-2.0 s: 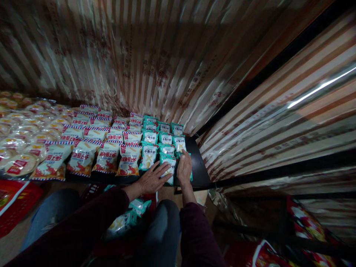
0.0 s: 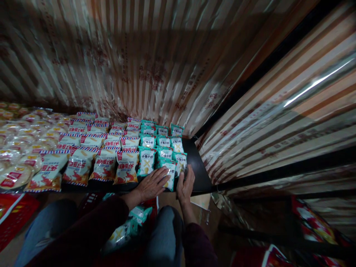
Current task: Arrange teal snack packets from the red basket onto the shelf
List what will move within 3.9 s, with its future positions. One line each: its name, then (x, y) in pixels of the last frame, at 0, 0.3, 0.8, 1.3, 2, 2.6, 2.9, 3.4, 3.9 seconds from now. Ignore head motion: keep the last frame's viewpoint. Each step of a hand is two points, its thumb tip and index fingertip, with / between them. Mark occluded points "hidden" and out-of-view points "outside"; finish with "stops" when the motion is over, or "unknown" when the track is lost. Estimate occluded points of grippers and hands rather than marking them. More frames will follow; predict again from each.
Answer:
teal snack packet: (167, 174) (168, 173) (168, 172) (168, 173) (171, 172) (183, 172) (175, 172) (181, 172) (177, 168)
left hand: (164, 189)/(170, 177) (163, 188)/(169, 177) (160, 189)/(169, 176) (160, 189)/(169, 175) (149, 177)/(154, 164) stops
right hand: (183, 174)/(188, 165) (176, 182)/(179, 172) (167, 181)/(175, 171) (165, 179)/(174, 169) (166, 177)/(177, 167) (179, 176)/(192, 168) (170, 176)/(184, 167) (177, 175)/(188, 167) (174, 171)/(185, 163)

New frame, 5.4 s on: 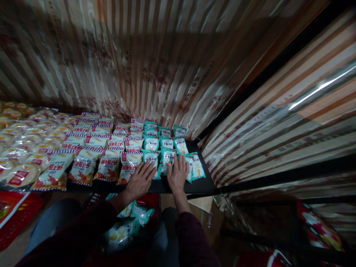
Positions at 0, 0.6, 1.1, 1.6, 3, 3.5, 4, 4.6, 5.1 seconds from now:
teal snack packet: hidden hidden hidden hidden (117, 235) (118, 230) (117, 228) (115, 234) (114, 242)
left hand: (152, 180)/(157, 169) (150, 180)/(158, 172) (149, 184)/(155, 176) (128, 188)/(133, 174) (115, 245)/(119, 230) (116, 226)/(117, 214) (115, 223)/(114, 211) (117, 232)/(118, 223) (116, 228)/(116, 222)
right hand: (171, 165)/(175, 155) (166, 165)/(168, 156) (157, 169)/(156, 159) (135, 178)/(135, 166) (121, 230)/(122, 225) (128, 217)/(130, 212) (132, 217)/(133, 211) (124, 220)/(125, 217) (119, 229)/(123, 220)

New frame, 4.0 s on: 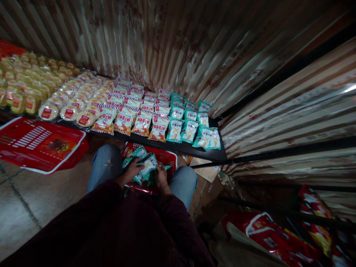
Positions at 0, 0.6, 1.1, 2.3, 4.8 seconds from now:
left hand: (145, 166)/(143, 160) (148, 170)/(146, 168) (147, 168)/(145, 166) (147, 166)/(145, 168) (147, 167)/(147, 166)
right hand: (157, 165)/(157, 162) (153, 165)/(152, 164) (149, 169)/(150, 166) (149, 167)/(147, 168) (152, 168)/(150, 166)

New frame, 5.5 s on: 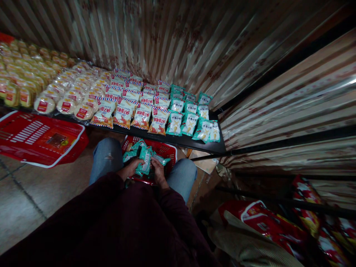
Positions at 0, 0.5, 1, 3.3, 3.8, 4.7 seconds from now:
left hand: (145, 164)/(148, 162) (148, 159)/(148, 156) (147, 161)/(145, 154) (143, 153)/(140, 154) (149, 163)/(148, 161) (149, 160)/(147, 162)

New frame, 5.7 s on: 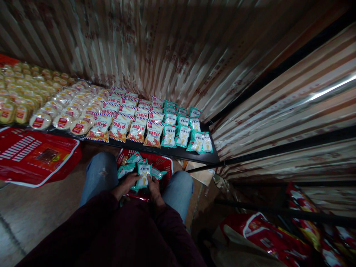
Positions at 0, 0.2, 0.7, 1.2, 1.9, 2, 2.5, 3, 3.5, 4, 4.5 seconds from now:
teal snack packet: (144, 177) (145, 176) (145, 174) (149, 177) (157, 175) (158, 175) (163, 170) (167, 162) (170, 161) (174, 158) (176, 158)
left hand: (145, 175)/(143, 175) (145, 176)/(142, 173) (146, 179)/(146, 173) (147, 185)/(148, 176) (156, 183)/(153, 173) (156, 182)/(154, 173) (161, 178)/(158, 170) (165, 166)/(163, 160) (167, 162)/(166, 159) (171, 160)/(170, 157) (173, 162)/(171, 155)
right hand: (148, 175)/(147, 176) (149, 175)/(148, 175) (151, 176)/(149, 174) (156, 174)/(150, 175) (166, 173)/(157, 175) (167, 172)/(158, 174) (171, 169)/(163, 171) (176, 162)/(167, 162) (180, 161)/(171, 161) (182, 165)/(178, 161) (181, 165)/(180, 161)

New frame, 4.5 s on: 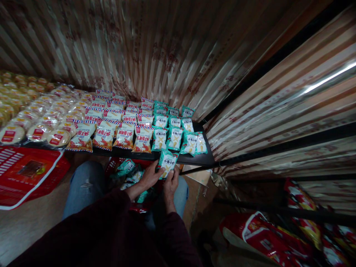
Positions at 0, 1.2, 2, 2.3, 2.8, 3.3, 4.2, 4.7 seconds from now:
teal snack packet: (167, 164) (162, 151) (162, 148) (161, 145) (162, 143) (161, 143) (156, 147) (159, 147)
left hand: (163, 168)/(162, 160) (157, 156)/(155, 149) (158, 154)/(157, 146) (157, 153)/(156, 144) (158, 150)/(156, 141) (157, 151)/(155, 140) (153, 155)/(151, 144) (154, 154)/(152, 143)
right hand: (172, 171)/(172, 166) (169, 158)/(169, 154) (166, 154)/(168, 151) (165, 152)/(167, 148) (165, 150)/(166, 146) (164, 151)/(166, 147) (160, 154)/(162, 151) (161, 154)/(164, 150)

